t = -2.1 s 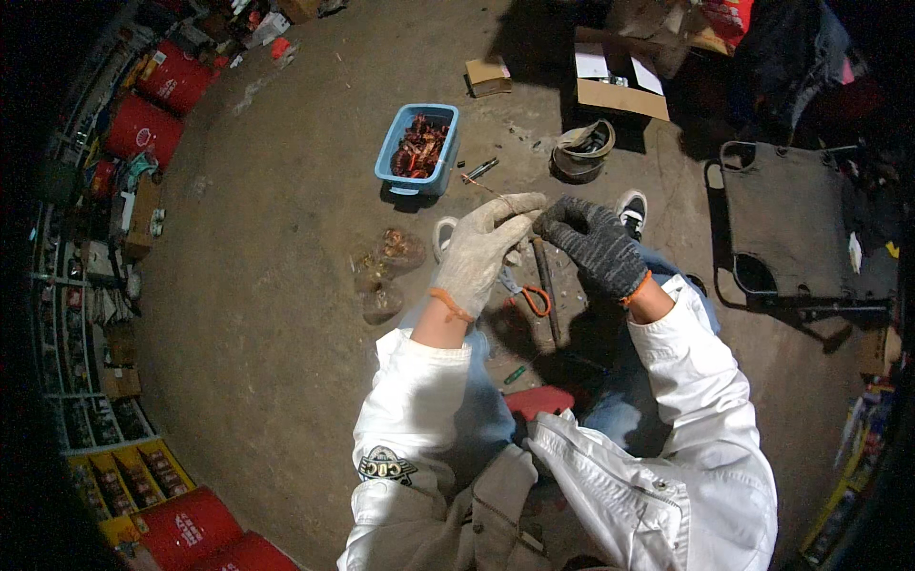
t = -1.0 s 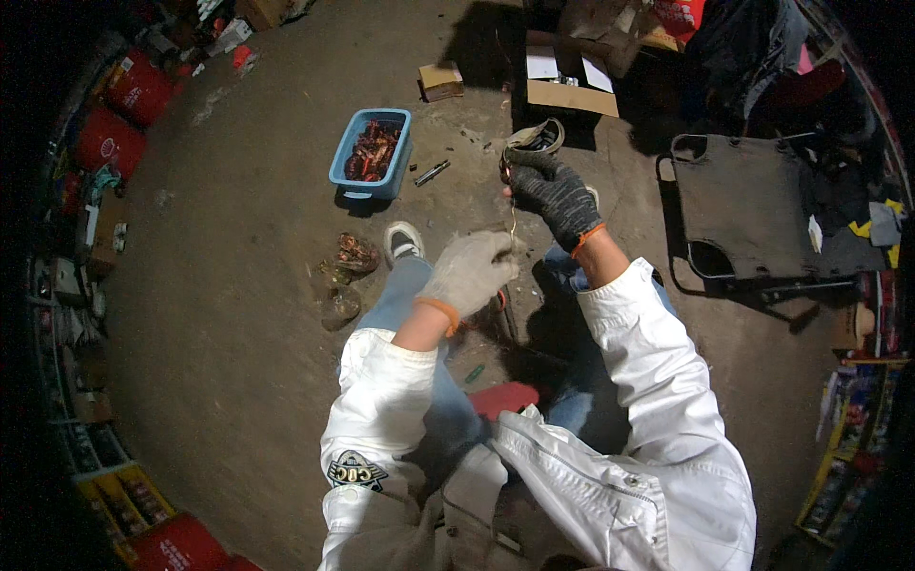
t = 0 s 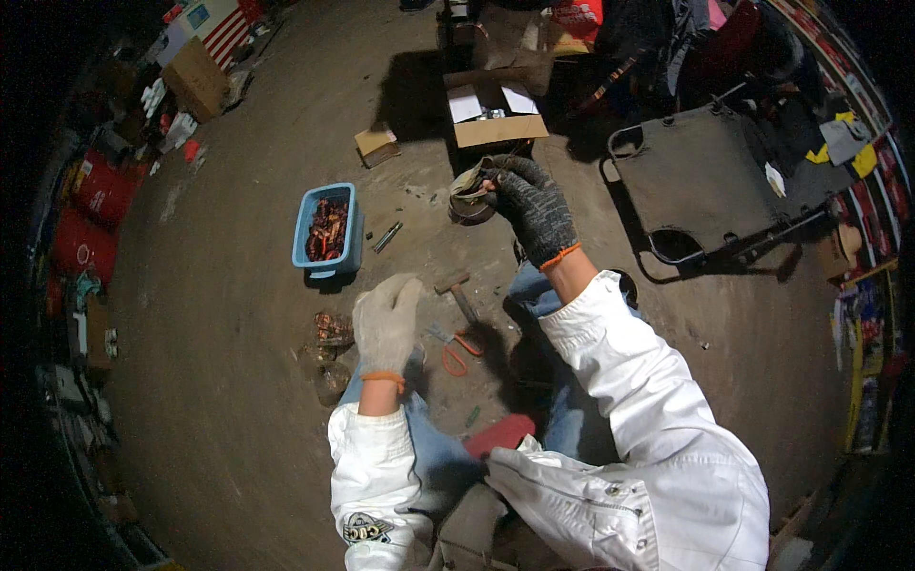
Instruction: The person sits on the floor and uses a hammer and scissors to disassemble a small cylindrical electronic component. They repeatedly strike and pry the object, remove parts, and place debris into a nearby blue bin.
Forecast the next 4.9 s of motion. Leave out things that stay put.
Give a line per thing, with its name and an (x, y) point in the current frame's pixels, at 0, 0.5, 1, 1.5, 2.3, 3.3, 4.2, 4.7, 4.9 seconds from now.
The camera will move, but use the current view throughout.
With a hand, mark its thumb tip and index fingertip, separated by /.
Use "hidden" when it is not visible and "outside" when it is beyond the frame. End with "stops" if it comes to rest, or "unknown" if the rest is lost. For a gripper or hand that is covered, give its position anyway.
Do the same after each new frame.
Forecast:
thin copper wire: (479, 197) (557, 141) (546, 124) (467, 214) (448, 228) (443, 222) (463, 254) (437, 234) (430, 232)
left hand: (414, 286)/(409, 280) (409, 284)/(404, 281) (401, 286)/(399, 285) (350, 278)/(350, 279) (337, 291)/(348, 297) (354, 293)/(355, 299) (393, 311)/(395, 306) (367, 294)/(377, 304) (346, 290)/(356, 298)
right hand: (500, 175)/(495, 161) (533, 157)/(520, 150) (535, 154)/(524, 163) (510, 213)/(475, 214) (507, 202)/(491, 191) (496, 212)/(489, 186) (503, 190)/(494, 176) (511, 174)/(499, 166) (510, 197)/(511, 187)

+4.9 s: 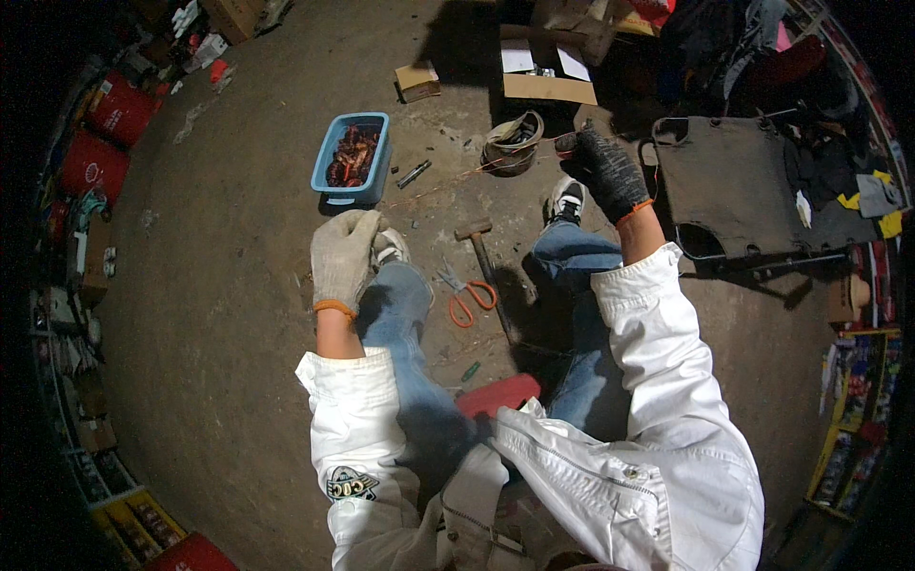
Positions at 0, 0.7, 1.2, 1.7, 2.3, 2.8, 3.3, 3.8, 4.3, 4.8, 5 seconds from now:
thin copper wire: (475, 170) (518, 172) (461, 146) (463, 97) (586, 113) (384, 175) (433, 208) (555, 123) (373, 103) hidden hidden
left hand: (374, 215)/(382, 225) (347, 214)/(357, 221) (342, 203)/(355, 204) (343, 204)/(358, 204) (381, 240)/(387, 247) (343, 211)/(355, 217) (358, 222)/(369, 230) (384, 242)/(382, 251) (317, 203)/(335, 207) (364, 227)/(361, 230) (319, 208)/(332, 212)
right hand: (562, 152)/(562, 143) (658, 119)/(647, 106) (672, 117)/(644, 102) (645, 117)/(613, 121) (656, 115)/(632, 111) (582, 207)/(566, 212) (574, 169)/(566, 169) (645, 122)/(614, 114) (564, 249)/(557, 246) (632, 130)/(615, 128) (618, 242)/(610, 259)

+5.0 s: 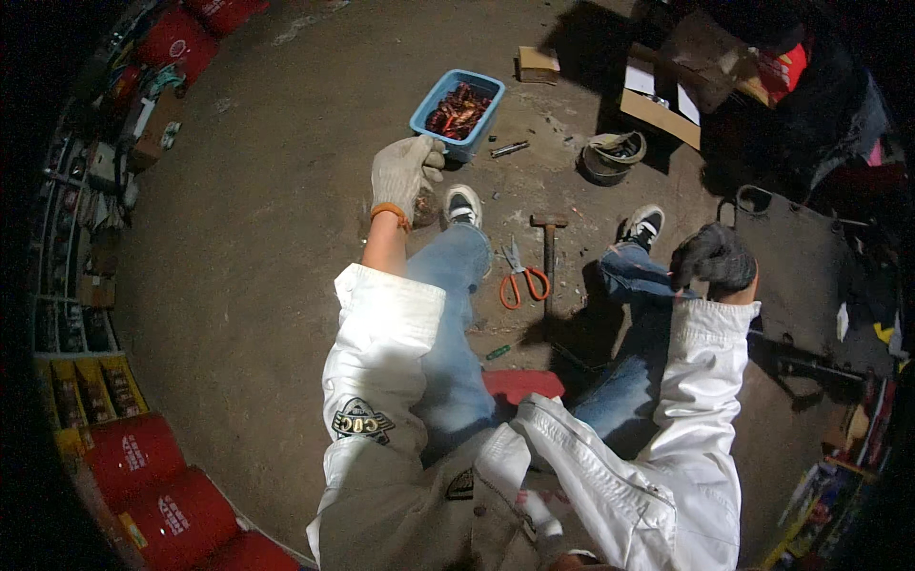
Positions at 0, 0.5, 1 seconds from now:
left hand: (429, 139)/(439, 150) (451, 140)/(461, 157) (435, 141)/(438, 152)
right hand: (701, 273)/(686, 287) (690, 190)/(682, 189) (733, 246)/(726, 225)

